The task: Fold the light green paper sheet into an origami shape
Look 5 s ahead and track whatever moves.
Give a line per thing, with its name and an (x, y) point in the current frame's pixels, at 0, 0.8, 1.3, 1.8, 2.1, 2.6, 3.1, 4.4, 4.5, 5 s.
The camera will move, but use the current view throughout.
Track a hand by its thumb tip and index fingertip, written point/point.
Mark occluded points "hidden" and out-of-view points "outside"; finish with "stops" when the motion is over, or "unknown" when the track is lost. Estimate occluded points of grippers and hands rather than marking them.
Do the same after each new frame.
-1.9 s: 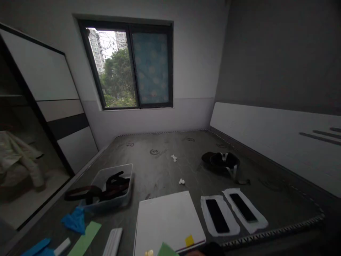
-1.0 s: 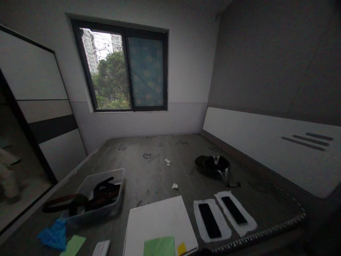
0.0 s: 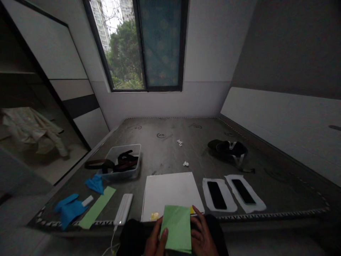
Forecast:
light green origami paper: (177, 228) (178, 246) (178, 245) (181, 243) (185, 236) (181, 241) outside (179, 238) (179, 238) (181, 236)
right hand: (190, 233)/(194, 208) (187, 245)/(182, 239) (185, 230)/(186, 229) (183, 230)/(182, 232) (187, 227)/(185, 229) (192, 233)/(183, 230) (184, 234)/(181, 237) (186, 229)/(189, 220) (185, 230)/(187, 217) (188, 225)/(187, 219)

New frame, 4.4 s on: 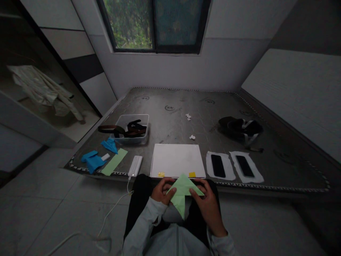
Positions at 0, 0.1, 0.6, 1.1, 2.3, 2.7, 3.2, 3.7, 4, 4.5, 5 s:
light green origami paper: (183, 193) (183, 193) (185, 192) (183, 193) (181, 172) (181, 174) (183, 178) (183, 177) (180, 180) (182, 185) (182, 185)
left hand: (177, 188)/(173, 184) (176, 188)/(172, 184) (177, 201)/(178, 192) (178, 191)/(175, 188) (181, 175)/(182, 169) (179, 174)/(180, 169) (172, 174)/(176, 167) (177, 178)/(180, 171) (179, 182)/(180, 167) (180, 182)/(182, 172) (178, 185)/(180, 168)
right hand: (191, 188)/(194, 182) (190, 189)/(191, 179) (193, 186)/(191, 181) (186, 193)/(185, 188) (181, 182)/(183, 168) (181, 183)/(181, 168) (192, 177)/(187, 169) (192, 185)/(186, 166) (187, 188)/(180, 169) (188, 186)/(182, 177) (190, 180)/(183, 171)

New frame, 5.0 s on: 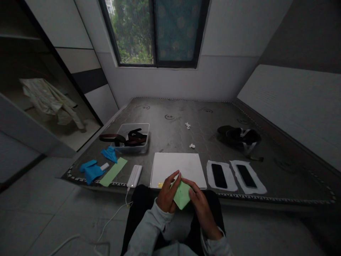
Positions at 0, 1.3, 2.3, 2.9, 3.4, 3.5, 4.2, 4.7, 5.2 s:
light green origami paper: (182, 195) (183, 198) (184, 206) (186, 206) (183, 203) (184, 203) (183, 203) (185, 193) (185, 202)
left hand: (178, 195)/(181, 177) (176, 188)/(183, 188) (182, 194)/(184, 197) (176, 188)/(185, 195) (178, 190)/(179, 191) (179, 190)/(178, 188) (177, 189)/(179, 189) (178, 191)/(182, 189) (185, 206)/(183, 192)
right hand: (190, 190)/(184, 181) (188, 194)/(185, 195) (195, 191)/(185, 184) (188, 190)/(187, 189) (189, 192)/(191, 184) (190, 192)/(191, 188) (188, 216)/(183, 189) (190, 194)/(185, 188) (189, 195)/(188, 190)

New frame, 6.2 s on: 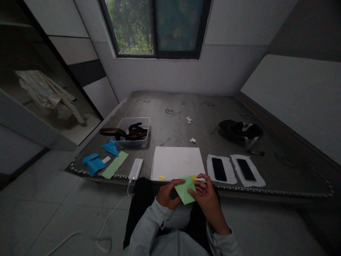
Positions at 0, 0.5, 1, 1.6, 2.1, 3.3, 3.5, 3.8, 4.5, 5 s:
left hand: (183, 196)/(185, 183) (184, 193)/(186, 190) (180, 184)/(180, 181) (183, 186)/(183, 189) (183, 194)/(184, 183) (175, 190)/(180, 183) (176, 190)/(182, 190) (176, 190)/(183, 194) (185, 195)/(184, 193) (182, 193)/(185, 186)
right hand: (189, 189)/(198, 178) (191, 188)/(187, 184) (190, 185)/(189, 179) (189, 185)/(187, 185) (189, 184)/(190, 181) (187, 189)/(182, 183) (188, 190)/(183, 186) (184, 189)/(187, 187) (188, 186)/(186, 183) (185, 190)/(182, 188)

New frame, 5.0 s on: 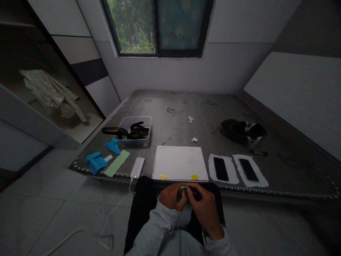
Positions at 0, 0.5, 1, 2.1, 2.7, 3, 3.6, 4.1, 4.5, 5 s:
left hand: (183, 192)/(186, 185) (176, 187)/(179, 177) (173, 181)/(174, 175) (181, 188)/(184, 182) (182, 186)/(178, 180) (181, 187)/(179, 184) (182, 189)/(182, 187) (181, 189)/(179, 188) stops
right hand: (187, 189)/(184, 187) (189, 188)/(186, 183) (190, 186)/(191, 184) (195, 184)/(195, 184) (193, 185)/(193, 185) (193, 184)/(194, 185) (192, 185)/(193, 185) (188, 193)/(185, 189) (188, 191)/(185, 191) (187, 193)/(183, 190)

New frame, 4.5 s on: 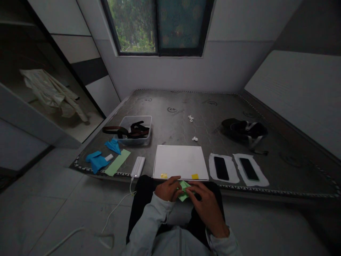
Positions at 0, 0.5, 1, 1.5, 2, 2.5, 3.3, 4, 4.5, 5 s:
left hand: (181, 190)/(180, 188) (181, 191)/(180, 188) (182, 191)/(181, 188) (181, 190)/(179, 188) (183, 194)/(183, 179) (182, 200)/(181, 179) (179, 191)/(181, 180) (181, 193)/(185, 184) (179, 192)/(182, 183) (186, 200)/(184, 183)
right hand: (188, 191)/(185, 190) (188, 193)/(183, 189) (187, 192)/(183, 193) (185, 205)/(178, 188) (187, 198)/(182, 190) (187, 195)/(184, 190) (194, 186)/(187, 185) (194, 186)/(192, 187) (188, 200)/(187, 185) (192, 190)/(188, 190)

